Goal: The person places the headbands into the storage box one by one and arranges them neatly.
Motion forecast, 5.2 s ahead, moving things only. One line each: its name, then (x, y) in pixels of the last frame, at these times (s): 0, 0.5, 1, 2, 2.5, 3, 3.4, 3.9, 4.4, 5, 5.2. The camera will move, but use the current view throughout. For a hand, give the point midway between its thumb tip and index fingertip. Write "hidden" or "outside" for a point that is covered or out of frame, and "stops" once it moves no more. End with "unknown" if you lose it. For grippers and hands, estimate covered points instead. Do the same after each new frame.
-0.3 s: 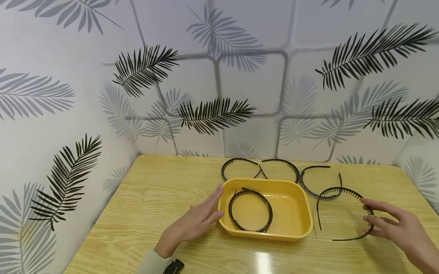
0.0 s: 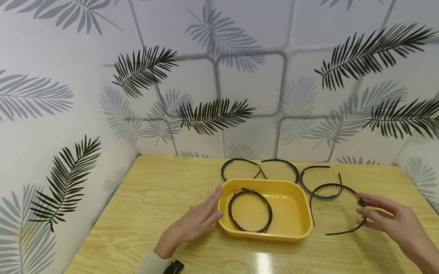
black toothed headband: (338, 209) (327, 196) (308, 188) (274, 191) (262, 196) (257, 201) (253, 206) (251, 208) stops
right hand: (346, 196) (337, 185) (319, 177) (285, 175) (276, 180) (270, 184) (266, 189) (264, 191) (262, 194) stops

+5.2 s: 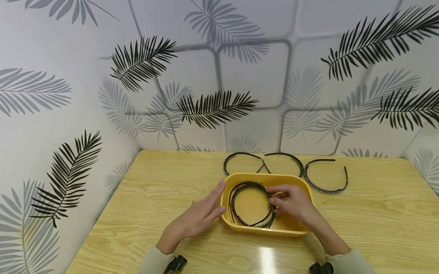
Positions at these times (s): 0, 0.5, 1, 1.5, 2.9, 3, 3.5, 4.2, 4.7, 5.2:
right hand: (265, 192) (265, 192) (264, 192) (265, 190) (288, 172) (290, 171) (301, 168) (323, 165) (328, 170) (330, 177)

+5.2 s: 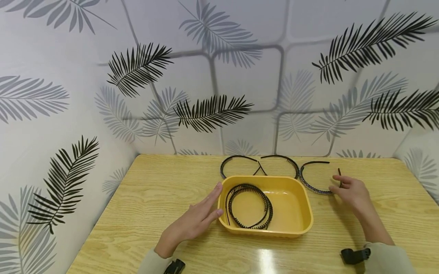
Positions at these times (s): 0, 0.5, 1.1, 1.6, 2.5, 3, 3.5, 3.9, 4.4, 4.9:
black toothed headband: (321, 177) (322, 178) (326, 172) (325, 171) (321, 164) (314, 163) (301, 165) (289, 169) (279, 173) (268, 179)
right hand: (325, 178) (328, 179) (328, 173) (332, 168) (331, 162) (324, 161) (312, 162) (301, 165) (292, 168) (282, 173)

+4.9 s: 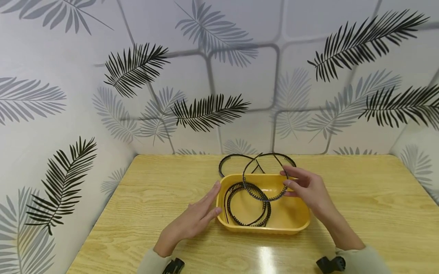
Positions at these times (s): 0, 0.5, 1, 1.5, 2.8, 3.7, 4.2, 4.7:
black toothed headband: (265, 177) (257, 183) (250, 191) (247, 195) (245, 200) stops
right hand: (279, 171) (271, 178) (264, 183) (261, 186) (259, 191) (258, 194) stops

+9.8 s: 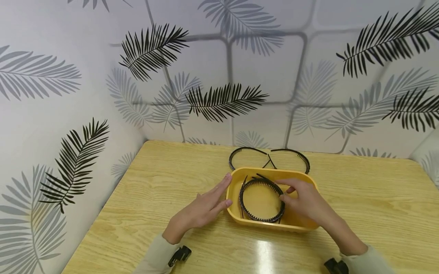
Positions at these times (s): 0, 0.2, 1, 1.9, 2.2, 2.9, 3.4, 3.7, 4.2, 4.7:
black toothed headband: (289, 161) (289, 161) (289, 161) (290, 162) (293, 162) (307, 158) (316, 150) (312, 148) (301, 155) (291, 160)
right hand: (274, 184) (282, 178) (307, 153) (298, 163) (303, 161) (317, 152) (326, 148) (325, 148) (314, 152) (306, 156)

